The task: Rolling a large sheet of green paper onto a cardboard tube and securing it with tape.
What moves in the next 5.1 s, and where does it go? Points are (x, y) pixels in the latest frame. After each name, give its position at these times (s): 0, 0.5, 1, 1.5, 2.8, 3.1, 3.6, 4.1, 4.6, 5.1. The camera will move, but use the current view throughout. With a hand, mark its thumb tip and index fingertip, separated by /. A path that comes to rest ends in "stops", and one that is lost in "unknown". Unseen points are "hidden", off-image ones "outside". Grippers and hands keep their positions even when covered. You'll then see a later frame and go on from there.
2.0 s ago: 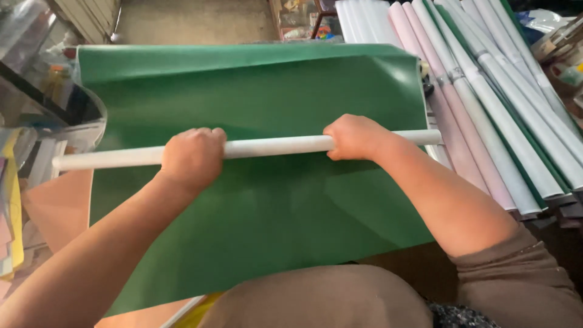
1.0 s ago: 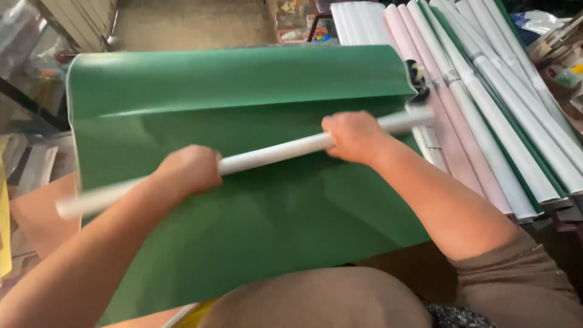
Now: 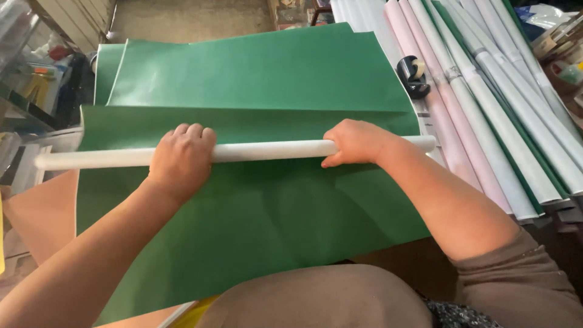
green paper sheet rolled white side out: (248, 151) (256, 152) (259, 153) (249, 145) (257, 147) (258, 148) (260, 146) (261, 144) (263, 140) (277, 139)
left hand: (205, 152)/(203, 146) (213, 173)/(211, 161) (219, 177)/(212, 175) (210, 142)/(209, 141) (221, 166)/(208, 151) (216, 169)/(206, 154) (210, 153)/(200, 153) (209, 145)/(202, 147) (204, 135)/(201, 137) (222, 156)/(217, 153)
right hand: (325, 166)/(332, 152) (330, 140)/(341, 127) (329, 134)/(337, 123) (330, 151)/(336, 141) (322, 150)/(338, 137) (324, 150)/(337, 136) (328, 141)/(340, 132) (333, 144)/(342, 136) (342, 154)/(346, 143) (338, 131)/(347, 122)

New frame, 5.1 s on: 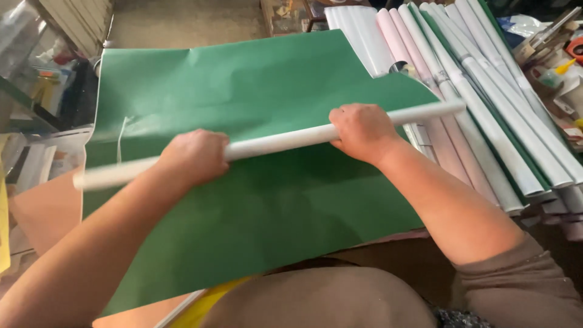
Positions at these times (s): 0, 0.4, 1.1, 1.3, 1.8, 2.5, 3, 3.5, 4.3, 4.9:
green paper sheet rolled white side out: (275, 143) (274, 140) (269, 144) (275, 149) (269, 145) (273, 149) (275, 144) (278, 148) (274, 154) (261, 103)
left hand: (222, 160)/(217, 157) (224, 140)/(220, 137) (219, 162)/(213, 143) (225, 177)/(218, 163) (226, 164)/(209, 146) (225, 173)/(216, 156) (239, 167)/(220, 157) (247, 173)/(231, 166) (265, 163)/(267, 157) (252, 132)/(254, 122)
right hand: (333, 135)/(341, 126) (334, 147)/(342, 138) (329, 147)/(336, 135) (330, 144)/(338, 130) (328, 144)/(340, 133) (322, 147)/(330, 131) (323, 145)/(336, 124) (327, 149)/(344, 128) (335, 153)/(336, 140) (446, 122)/(427, 113)

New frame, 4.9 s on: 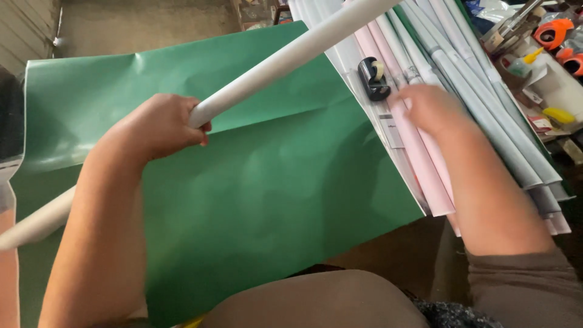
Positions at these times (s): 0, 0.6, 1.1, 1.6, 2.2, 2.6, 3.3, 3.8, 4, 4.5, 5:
green paper sheet rolled white side out: (208, 109) (243, 106) (252, 114) (273, 103) (292, 98) (301, 106) (315, 113) (311, 117) (309, 118) (306, 119) (299, 122)
small printed paper strip: (393, 132) (390, 131) (390, 129) (340, 93) (309, 109) (309, 106) (316, 97) (311, 108) (307, 112) (306, 114) (301, 118)
left hand: (200, 143)/(204, 130) (252, 127)/(238, 123) (264, 132)/(247, 130) (283, 121)/(260, 98) (288, 122)/(294, 82) (301, 124)/(303, 90) (308, 125)/(322, 90) (306, 115)/(312, 100) (296, 118)/(303, 105) (292, 122)/(300, 118) (299, 121)/(287, 117)
right hand: (412, 113)/(393, 104) (392, 146)/(382, 115) (392, 137)/(385, 118) (359, 99)/(362, 97) (318, 108)/(320, 116) (316, 101)/(322, 107) (323, 101)/(326, 101) (313, 114)/(313, 104) (310, 116)/(313, 105) (314, 111)/(310, 105) (311, 111)/(306, 107)

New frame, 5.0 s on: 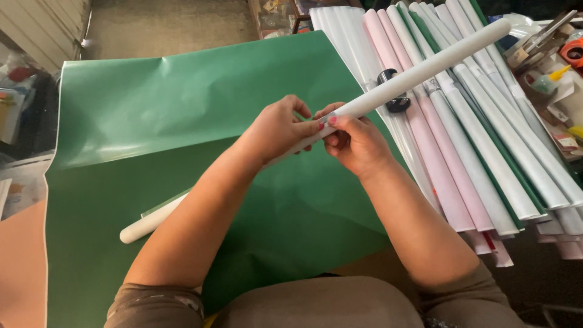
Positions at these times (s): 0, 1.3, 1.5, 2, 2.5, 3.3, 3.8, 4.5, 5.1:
green paper sheet rolled white side out: (321, 128) (254, 145) (255, 146) (254, 146) (255, 145) (256, 149) (258, 146) (273, 130) (270, 134)
small printed paper strip: (326, 123) (281, 121) (282, 122) (281, 120) (283, 121) (283, 124) (281, 126) (295, 107) (302, 124)
piece of clear tape: hidden hidden (403, 98) (401, 105) (402, 107) (285, 124) (282, 124) (294, 110) hidden
left hand: (321, 126)/(308, 122) (276, 126)/(272, 140) (275, 129)/(272, 139) (275, 127)/(272, 137) (275, 127)/(273, 136) (276, 127)/(274, 139) (281, 127)/(275, 142) (288, 114)/(282, 132) (289, 128)/(280, 140)
right hand: (333, 117)/(327, 113) (403, 93)/(407, 97) (407, 90)/(409, 94) (408, 104)/(407, 105) (405, 113)/(408, 119) (287, 120)/(292, 125) (284, 117)/(294, 127) (296, 116)/(308, 124) (335, 141)/(338, 119)

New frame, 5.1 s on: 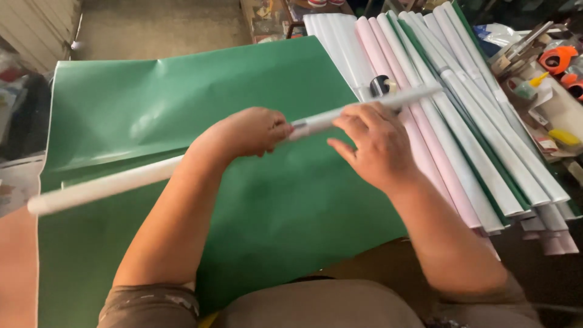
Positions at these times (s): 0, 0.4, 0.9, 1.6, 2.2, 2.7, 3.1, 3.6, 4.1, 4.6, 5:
green paper sheet rolled white side out: (269, 137) (330, 136) (472, 78) (451, 107) (444, 101) (460, 116) stops
small printed paper strip: (300, 128) (363, 139) (481, 90) hidden hidden hidden hidden hidden hidden hidden hidden
left hand: (287, 131)/(278, 143) (282, 148)/(282, 134) (254, 122)/(242, 87) (268, 141)/(259, 111) (274, 143)/(265, 119) (260, 181)/(251, 149) (266, 263)/(266, 206) (337, 205)/(332, 172) (360, 196)/(361, 177) (358, 199)/(359, 181) (348, 130)/(356, 158)
right hand: (331, 143)/(334, 122) (398, 148)/(405, 141) (496, 123)/(519, 127) (442, 146)/(468, 124) (434, 132)/(466, 110) (403, 143)/(418, 103) (385, 181)/(404, 162) (383, 174)/(365, 142) (348, 209)/(369, 150) (350, 210)/(366, 155) (342, 222)/(366, 160)

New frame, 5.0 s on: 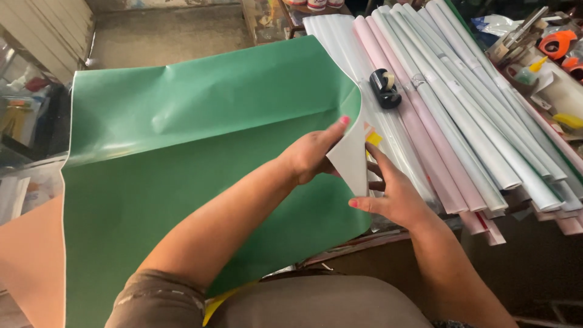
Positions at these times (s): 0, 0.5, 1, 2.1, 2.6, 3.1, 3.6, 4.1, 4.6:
large green paper sheet with white back: (223, 146) (222, 146) (222, 146) (227, 148) (239, 162) (239, 167) (247, 193) (256, 200) (254, 204)
left hand: (347, 116)/(357, 145) (356, 133)/(364, 151) (352, 155)/(351, 152) (188, 258)/(188, 261) (69, 250)/(54, 240) (237, 200)/(239, 161) (230, 202)/(232, 196) (220, 215)/(225, 206) (214, 218)/(220, 212)
right hand: (346, 206)/(368, 147) (351, 212)/(366, 148) (436, 151)/(450, 111) (418, 125)/(414, 119) (432, 130)/(427, 129) (423, 136)/(418, 135) (335, 171)/(336, 139) (324, 191)/(307, 175) (336, 166)/(348, 173)

